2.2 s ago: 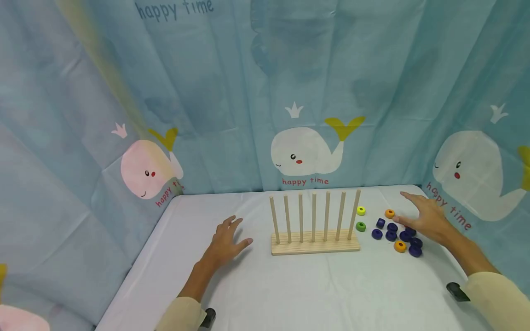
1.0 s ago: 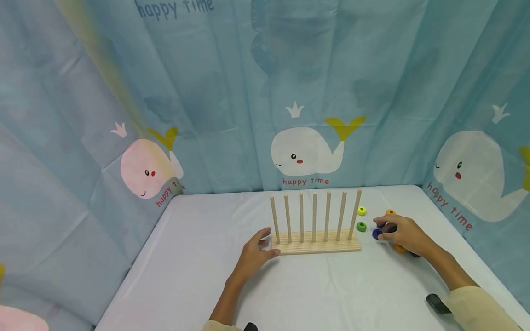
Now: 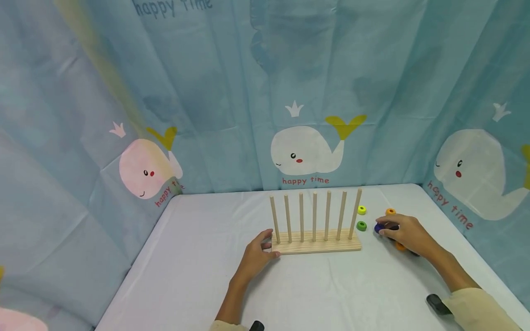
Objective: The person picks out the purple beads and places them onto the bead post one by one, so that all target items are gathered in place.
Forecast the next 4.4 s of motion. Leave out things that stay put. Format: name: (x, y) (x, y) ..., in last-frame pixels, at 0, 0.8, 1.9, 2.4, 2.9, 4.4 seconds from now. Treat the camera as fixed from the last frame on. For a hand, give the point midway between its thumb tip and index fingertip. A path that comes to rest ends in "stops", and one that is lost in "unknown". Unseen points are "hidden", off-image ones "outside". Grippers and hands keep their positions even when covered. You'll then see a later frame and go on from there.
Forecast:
purple bead: (379, 228) (384, 212) (375, 196) (367, 192) (353, 192) (312, 194)
right hand: (375, 230) (382, 213) (373, 198) (366, 194) (350, 194) (307, 195)

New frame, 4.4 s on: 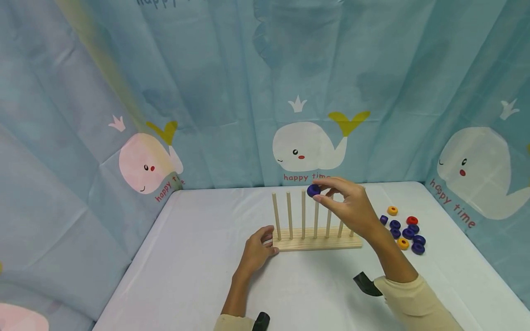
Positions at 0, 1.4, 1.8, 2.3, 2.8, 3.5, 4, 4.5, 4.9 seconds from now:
purple bead: (314, 191) (282, 193) (278, 192) (275, 191) (280, 237) stops
right hand: (310, 192) (276, 195) (272, 193) (269, 191) (271, 192) (285, 189) (307, 191) (327, 194) (342, 194)

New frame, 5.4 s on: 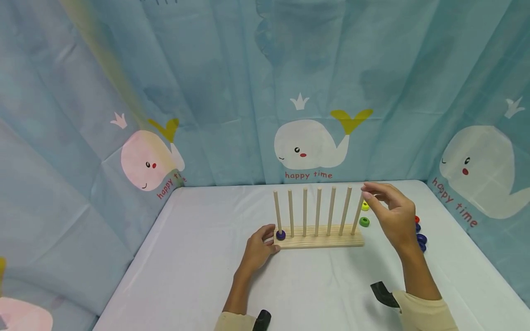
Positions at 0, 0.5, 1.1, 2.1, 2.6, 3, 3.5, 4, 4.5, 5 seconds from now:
purple bead: (396, 223) (396, 223) (396, 223) (396, 223) (396, 223) (389, 223) (386, 222) (386, 224) (389, 217) (389, 212)
right hand: (363, 192) (384, 188) (398, 192) (393, 207) (389, 212) (385, 216) (383, 220) (382, 224) (384, 217) (385, 213)

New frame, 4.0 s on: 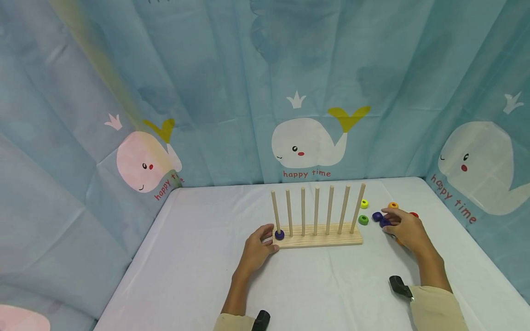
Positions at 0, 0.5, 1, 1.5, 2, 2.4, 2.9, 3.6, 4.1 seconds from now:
purple bead: (385, 222) (387, 216) (388, 211) (389, 203) (388, 197) (388, 194) (386, 191) (382, 188) (374, 186)
right hand: (381, 222) (383, 215) (384, 211) (386, 203) (387, 196) (388, 194) (385, 190) (381, 188) (373, 188)

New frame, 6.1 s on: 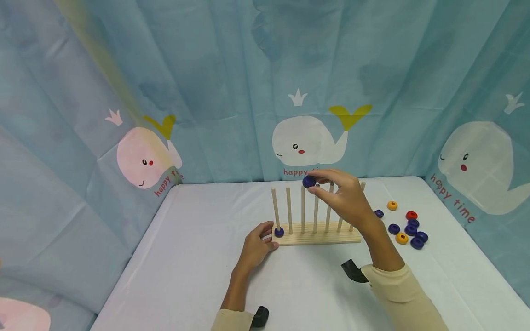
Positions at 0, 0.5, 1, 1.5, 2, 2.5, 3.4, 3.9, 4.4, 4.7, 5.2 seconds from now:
purple bead: (309, 182) (294, 183) (286, 183) (280, 186) (273, 186) (279, 228) stops
right hand: (305, 183) (288, 184) (281, 185) (275, 186) (267, 187) (271, 186) (301, 183) (332, 178) (357, 179) (366, 182) (377, 185)

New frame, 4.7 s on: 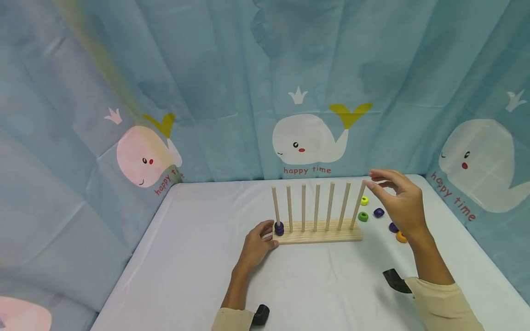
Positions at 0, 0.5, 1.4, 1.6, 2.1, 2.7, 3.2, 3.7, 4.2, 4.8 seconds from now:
purple bead: (378, 212) (378, 212) (378, 212) (378, 212) (378, 212) (378, 212) (378, 212) (380, 214) (379, 207) (379, 200)
right hand: (367, 180) (378, 184) (379, 193) (379, 196) (378, 201) (375, 206) (372, 212) (374, 217) (375, 208) (377, 200)

